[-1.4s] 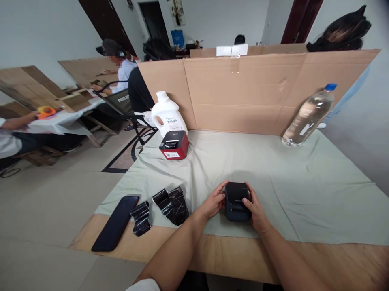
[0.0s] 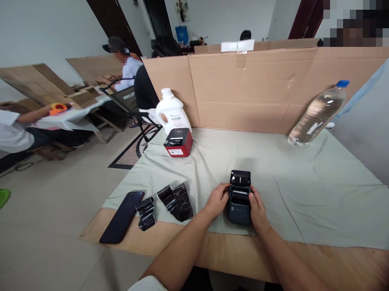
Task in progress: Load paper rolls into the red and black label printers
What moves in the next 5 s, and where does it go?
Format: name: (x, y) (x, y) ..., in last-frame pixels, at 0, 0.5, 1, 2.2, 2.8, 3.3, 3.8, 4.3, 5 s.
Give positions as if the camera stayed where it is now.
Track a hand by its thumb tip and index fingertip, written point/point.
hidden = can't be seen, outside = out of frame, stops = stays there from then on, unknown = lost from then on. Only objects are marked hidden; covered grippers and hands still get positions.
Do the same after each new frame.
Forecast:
white paper roll: (239, 195) (240, 194) (211, 197) (158, 205) stops
black paper roll: (183, 201) (183, 201) (183, 201) (183, 204) (243, 206) (242, 207) (240, 203) hidden hidden
left hand: (228, 193)/(233, 186) (237, 200)/(236, 186) (207, 196)/(206, 195) (180, 195)/(185, 187) (241, 208)/(246, 198) (244, 197)/(249, 192) (215, 179)/(224, 173) (234, 191)/(235, 184) (240, 200)/(238, 183)
right hand: (251, 193)/(247, 185) (255, 194)/(250, 185) (255, 194)/(250, 185) (253, 194)/(249, 185) (255, 194)/(249, 185) (254, 193)/(249, 186) (258, 193)/(251, 186) (246, 196)/(248, 186) (244, 200)/(247, 186)

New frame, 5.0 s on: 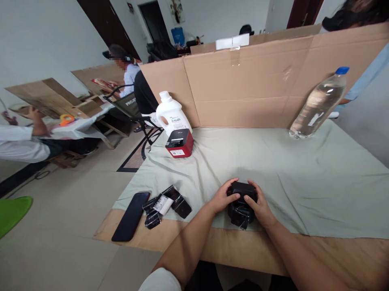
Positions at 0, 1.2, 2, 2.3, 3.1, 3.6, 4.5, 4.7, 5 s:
black label printer: (241, 204) hidden (310, 153) stops
red and black label printer: (180, 143) (180, 143) (180, 143) (177, 143) (229, 180) (240, 199) stops
left hand: (241, 195)/(239, 180) (234, 184)/(229, 181) (241, 203)/(238, 196) (206, 150)/(200, 144) (234, 179)/(221, 162) (256, 228)/(238, 208) (226, 205)/(222, 183) (225, 212)/(224, 179) (223, 212)/(218, 178)

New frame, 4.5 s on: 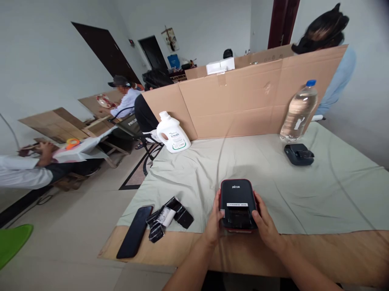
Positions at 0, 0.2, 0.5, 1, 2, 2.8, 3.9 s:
black paper roll: (180, 212) (180, 212) (180, 212) (180, 212) (180, 212) (180, 212) (246, 213)
black paper roll: hidden hidden hidden (237, 204) (229, 206) (176, 183) (180, 183)
left hand: (224, 209)/(220, 189) (224, 216)/(221, 185) (222, 216)/(216, 184) (221, 201)/(220, 188) (227, 209)/(230, 195) (174, 186)/(171, 182) (240, 205)/(251, 199)
right hand: (254, 210)/(256, 191) (246, 213)/(253, 190) (244, 213)/(255, 190) (264, 215)/(255, 194) (261, 210)/(254, 195) stops

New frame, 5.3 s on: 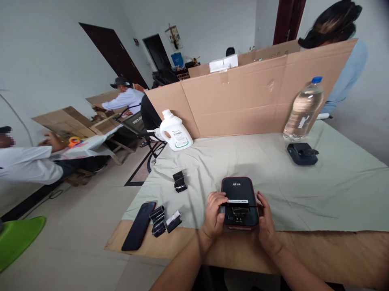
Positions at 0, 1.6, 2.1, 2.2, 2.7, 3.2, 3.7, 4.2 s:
black label printer: (302, 154) (302, 154) (302, 154) (302, 154) (302, 154) (302, 154) (298, 150) (270, 165)
red and black label printer: (239, 203) (237, 200) (209, 171) (205, 167) (187, 150) stops
left hand: (224, 216)/(229, 202) (222, 210)/(220, 190) unknown
right hand: (259, 220)/(261, 197) (258, 216)/(254, 196) (247, 215)/(243, 201) (247, 215)/(242, 202) (245, 213)/(240, 204) (244, 230)/(238, 222) (293, 153)/(306, 144) (271, 170)/(275, 160)

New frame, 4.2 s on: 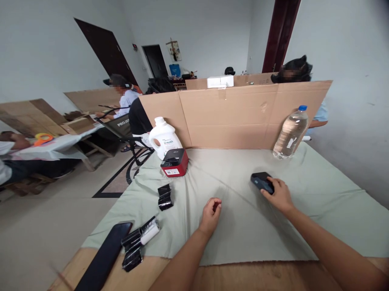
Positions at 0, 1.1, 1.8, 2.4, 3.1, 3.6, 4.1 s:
black label printer: (263, 183) (231, 214) (233, 214) (235, 221) (233, 223) stops
left hand: (222, 205)/(222, 203) (230, 219)/(222, 194) (224, 210)/(222, 195) (227, 213)/(226, 200) (218, 212)/(223, 205) (233, 217)/(235, 212) (232, 218)/(236, 212)
right hand: (264, 188)/(267, 178) (232, 215)/(240, 197) (237, 215)/(242, 196) (245, 201)/(243, 205) (241, 204)/(240, 209) stops

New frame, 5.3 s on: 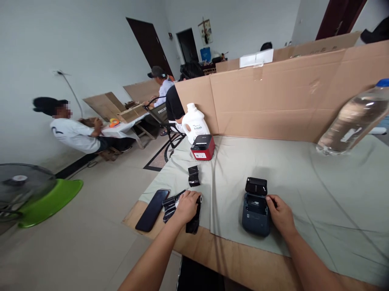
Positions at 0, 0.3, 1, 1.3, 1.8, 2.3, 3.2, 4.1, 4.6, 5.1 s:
black label printer: (256, 212) (257, 212) (256, 212) (258, 213) (257, 213) (256, 212) (256, 213) (253, 200) (333, 169) (344, 169)
black paper roll: (170, 209) (168, 205) (188, 213) (255, 221) (259, 213) (257, 212) hidden hidden hidden hidden
left hand: (195, 204)/(202, 195) (185, 197)/(191, 188) (184, 209)/(194, 198) (253, 217)/(255, 208) (258, 208)/(261, 202) (244, 192)/(242, 182) (256, 211)/(253, 193) (245, 190)/(241, 182) (246, 191)/(243, 192) (246, 192)/(243, 193)
right hand: (267, 197)/(265, 199) (267, 197)/(265, 199) (267, 197)/(264, 199) (267, 197)/(265, 199) (268, 197)/(264, 199) (277, 195)/(269, 188) (258, 209)/(259, 194) (262, 201)/(260, 193) (342, 168)/(344, 167) (346, 171)/(346, 171)

